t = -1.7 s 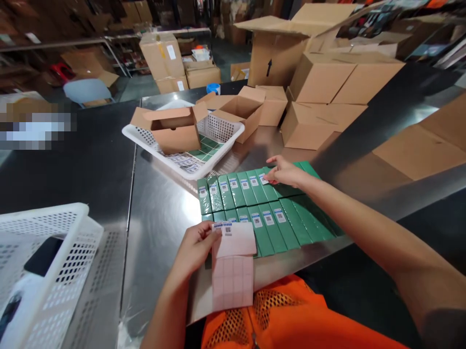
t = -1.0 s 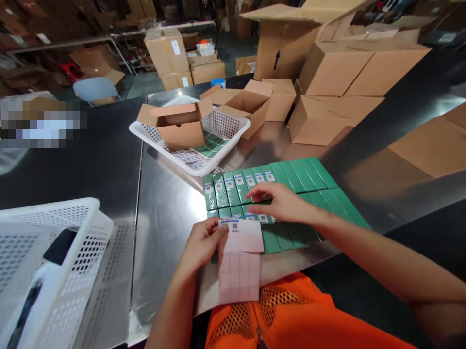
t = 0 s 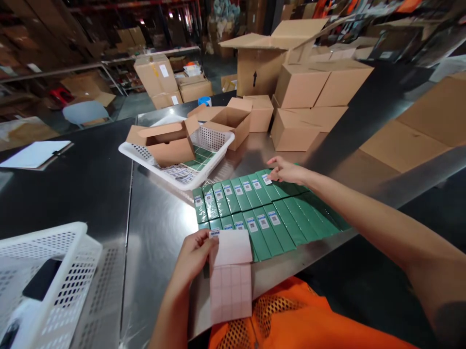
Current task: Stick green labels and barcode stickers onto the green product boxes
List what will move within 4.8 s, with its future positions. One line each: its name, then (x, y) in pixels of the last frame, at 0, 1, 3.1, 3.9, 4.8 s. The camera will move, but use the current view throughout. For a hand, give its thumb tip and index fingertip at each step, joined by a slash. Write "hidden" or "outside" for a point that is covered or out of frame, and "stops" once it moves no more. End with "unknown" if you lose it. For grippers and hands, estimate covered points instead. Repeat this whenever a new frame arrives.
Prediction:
white barcode sticker: hidden hidden hidden (268, 231) (295, 214)
left hand: (221, 238)/(219, 241) (214, 231)/(215, 240) (242, 222)/(244, 233) (243, 235)/(236, 242) (241, 234)/(233, 245)
right hand: (266, 178)/(266, 165) (219, 238)/(218, 238) (280, 237)/(261, 236) (269, 232)/(268, 229) (296, 212)/(298, 197)

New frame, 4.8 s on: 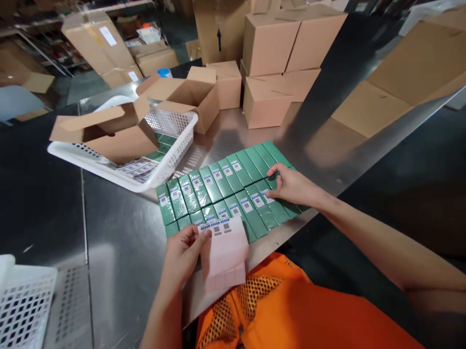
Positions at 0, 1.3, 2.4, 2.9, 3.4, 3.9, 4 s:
white barcode sticker: (226, 226) (246, 161) stops
white barcode sticker: (216, 229) hidden (216, 227) (254, 155) stops
right hand: (269, 194)/(271, 177) (244, 159)/(242, 143) (219, 230)/(215, 222) (249, 156)/(251, 149) (253, 155)/(254, 144) (216, 218)/(214, 202) (209, 229)/(206, 221)

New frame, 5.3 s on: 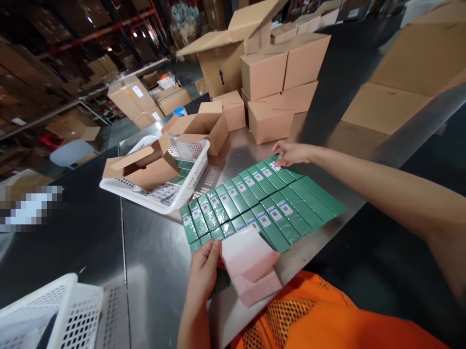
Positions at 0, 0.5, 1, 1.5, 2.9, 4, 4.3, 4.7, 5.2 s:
white barcode sticker: hidden hidden (253, 238) (251, 230) hidden (295, 203) stops
white barcode sticker: hidden hidden (239, 243) (241, 237) (243, 240) (304, 194) stops
white barcode sticker: hidden hidden (225, 248) (229, 243) (231, 244) (232, 243) (230, 244) (229, 243) (310, 181)
left hand: (221, 239)/(222, 256) (214, 238)/(218, 252) (209, 240)/(223, 245) (227, 246)/(225, 254) (227, 244)/(225, 260) (226, 245)/(225, 260) (227, 245)/(226, 259) (227, 243)/(225, 258) (227, 247)/(222, 264)
right hand: (270, 168)/(270, 153) (262, 202)/(257, 188) (246, 237)/(232, 242) (247, 233)/(243, 226) (273, 209)/(274, 198) (300, 194)/(296, 174) (301, 193)/(302, 174) (238, 239)/(236, 232) (305, 180)/(304, 163)

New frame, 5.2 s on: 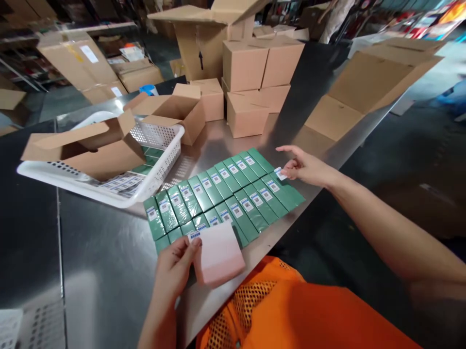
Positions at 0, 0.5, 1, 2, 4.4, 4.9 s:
white barcode sticker: (195, 236) (193, 236) (195, 235) hidden (259, 157) (259, 157)
right hand: (276, 173)/(276, 157) (280, 182)/(280, 162) (248, 193)/(250, 183) (215, 257)/(212, 268) (252, 154)/(253, 156) (257, 150)/(254, 155)

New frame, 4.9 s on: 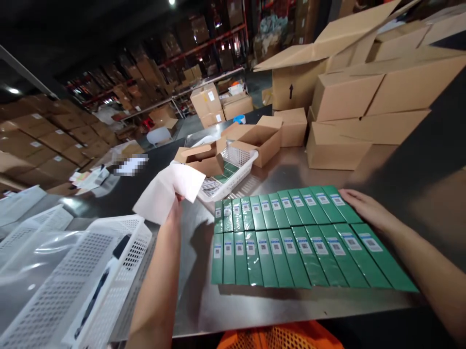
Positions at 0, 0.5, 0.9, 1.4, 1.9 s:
white barcode sticker: (276, 205) (276, 205) (276, 205) (277, 206) (262, 206)
white barcode sticker: (286, 203) (286, 203) (286, 203) (287, 204) (272, 204)
white barcode sticker: (320, 246) (320, 246) (320, 246) (318, 247) (303, 246)
white barcode sticker: (298, 201) (298, 201) (298, 201) (298, 202) (282, 202)
white barcode sticker: (309, 200) (309, 200) (309, 200) (309, 200) (292, 200)
white barcode sticker: (323, 199) (323, 199) (323, 199) (321, 199) (303, 198)
white barcode sticker: (336, 246) (336, 246) (336, 246) (333, 246) (317, 243)
white barcode sticker: (352, 242) (352, 242) (352, 242) (348, 241) (329, 236)
white barcode sticker: (370, 242) (370, 242) (370, 242) (364, 240) (344, 235)
white barcode sticker: (338, 200) (338, 200) (338, 200) (335, 199) (315, 196)
right hand: (338, 191)/(333, 195) (338, 195)/(334, 196) (361, 200)/(347, 197) (351, 210)/(340, 200) (325, 210)/(317, 197)

